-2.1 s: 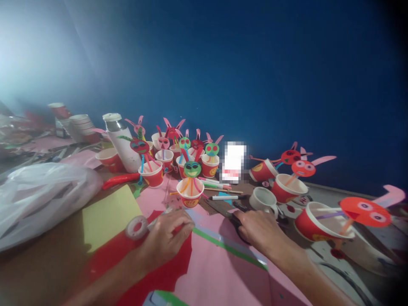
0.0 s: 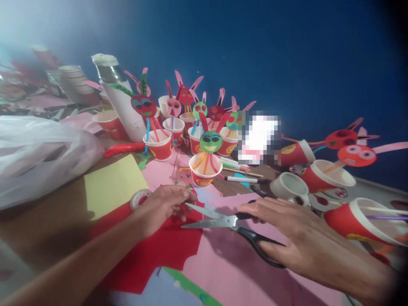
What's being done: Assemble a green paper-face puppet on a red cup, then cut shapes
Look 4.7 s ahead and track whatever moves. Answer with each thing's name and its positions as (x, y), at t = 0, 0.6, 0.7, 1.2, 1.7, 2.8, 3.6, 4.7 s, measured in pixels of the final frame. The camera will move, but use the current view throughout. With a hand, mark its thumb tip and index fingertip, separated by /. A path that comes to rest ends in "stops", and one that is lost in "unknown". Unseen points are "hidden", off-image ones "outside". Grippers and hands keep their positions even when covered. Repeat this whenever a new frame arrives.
black-handled scissors: (235, 223) (232, 211) (232, 211) (229, 216) (223, 223) (228, 198) (213, 207) (223, 202)
left hand: (191, 193)/(192, 199) (197, 209)/(199, 209) (199, 210)/(199, 209) (199, 209)/(201, 215) (194, 205)/(197, 213) (199, 209)/(198, 207) (194, 205)/(190, 207) (173, 187)/(181, 187)
right hand: (258, 233)/(234, 209) (252, 224)/(237, 201) (252, 225)/(238, 203) (249, 230)/(237, 209) (242, 238)/(232, 223) (248, 208)/(238, 187) (233, 215)/(225, 198) (244, 213)/(234, 194)

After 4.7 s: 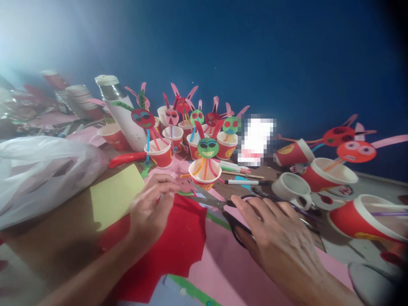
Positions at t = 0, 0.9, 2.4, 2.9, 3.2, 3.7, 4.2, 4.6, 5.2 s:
black-handled scissors: (223, 207) (218, 217) (224, 204) (225, 210) (222, 216) (217, 220) (215, 221) (215, 222) (219, 219)
left hand: (174, 193)/(181, 193) (190, 203)/(193, 208) (186, 192)/(184, 199) (185, 190)/(179, 210) (196, 210)/(198, 212) (205, 221)/(205, 226) (200, 221)/(202, 222) (194, 226)/(201, 224) (195, 220)/(196, 221)
right hand: (245, 217)/(234, 198) (240, 223)/(229, 206) (249, 215)/(239, 195) (246, 217)/(238, 198) (243, 222)/(233, 201) (237, 229)/(226, 208) (234, 222)/(223, 208) (235, 226)/(223, 210) (240, 228)/(230, 206)

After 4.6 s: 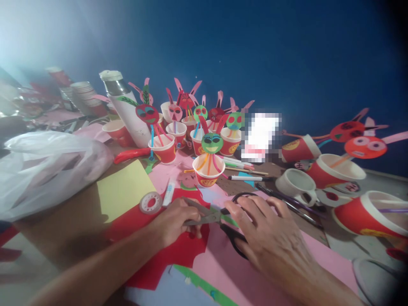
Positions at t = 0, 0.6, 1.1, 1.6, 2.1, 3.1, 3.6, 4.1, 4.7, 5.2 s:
black-handled scissors: (219, 216) (223, 213) (226, 211) (232, 209) (241, 208) (238, 217) stops
left hand: (198, 219)/(205, 218) (199, 214)/(200, 215) (201, 214)/(199, 214) (197, 212)/(199, 212) (190, 186)/(185, 196) (203, 186)/(226, 191) (211, 195)/(227, 191) (202, 185)/(223, 184) (199, 184)/(225, 189) (212, 196)/(244, 201)
right hand: (238, 220)/(227, 205) (244, 222)/(234, 201) (247, 223)/(236, 201) (256, 219)/(243, 196) (259, 220)/(249, 196) (252, 197)/(245, 204) (242, 202)/(237, 206) (250, 207)/(246, 213) (243, 210)/(237, 209) (244, 206)/(239, 219)

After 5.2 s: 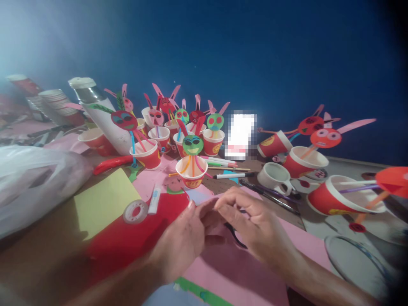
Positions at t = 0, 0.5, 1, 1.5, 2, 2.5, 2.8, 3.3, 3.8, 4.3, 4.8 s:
left hand: (195, 197)/(225, 199) (203, 214)/(209, 200) (204, 220)/(203, 197) (197, 235)/(206, 218) (187, 209)/(200, 204) (200, 214)/(214, 225) (215, 221)/(223, 230) (215, 225)/(223, 234) (207, 207)/(214, 218) (208, 208)/(208, 223) (207, 215)/(206, 229)
right hand: (222, 204)/(220, 216) (213, 217)/(212, 233) (208, 217)/(204, 226) (214, 225)/(211, 231) (261, 164)/(261, 179) (245, 175)/(256, 186) (247, 182)/(246, 185) (244, 182)/(243, 186) (216, 202)/(218, 212) (211, 212)/(205, 217) (213, 215)/(208, 212)

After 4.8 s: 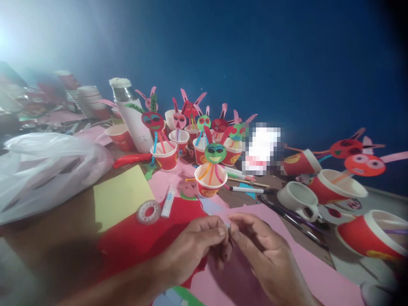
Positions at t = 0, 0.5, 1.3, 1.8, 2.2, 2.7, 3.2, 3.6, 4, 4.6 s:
black-handled scissors: (238, 233) (238, 233) (238, 233) (238, 233) (238, 233) (239, 233) (261, 245) (288, 253) stops
left hand: (227, 229)/(225, 245) (233, 230)/(231, 253) outside unknown
right hand: (234, 231)/(227, 227) (232, 234)/(238, 251) outside outside outside (247, 247)/(242, 230) (279, 259)/(270, 244) (282, 215)/(274, 216) (260, 204)/(262, 204) (270, 202)/(267, 204)

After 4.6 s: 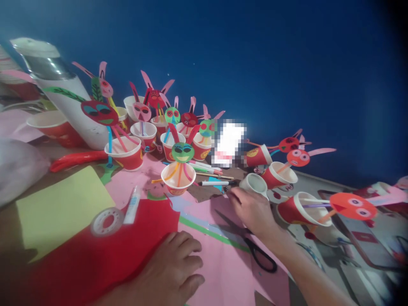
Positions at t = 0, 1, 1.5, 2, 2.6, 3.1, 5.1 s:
small white glue tube: (132, 207) (132, 207) (132, 207) (132, 207) (132, 197) (118, 174) (131, 183)
left hand: (200, 274)/(202, 277) (186, 263)/(200, 256) unknown
right hand: (233, 195)/(231, 196) (188, 256)/(199, 269) outside (180, 278)/(175, 274) (171, 294)/(168, 278) (170, 274)/(164, 269) (182, 217)/(171, 216)

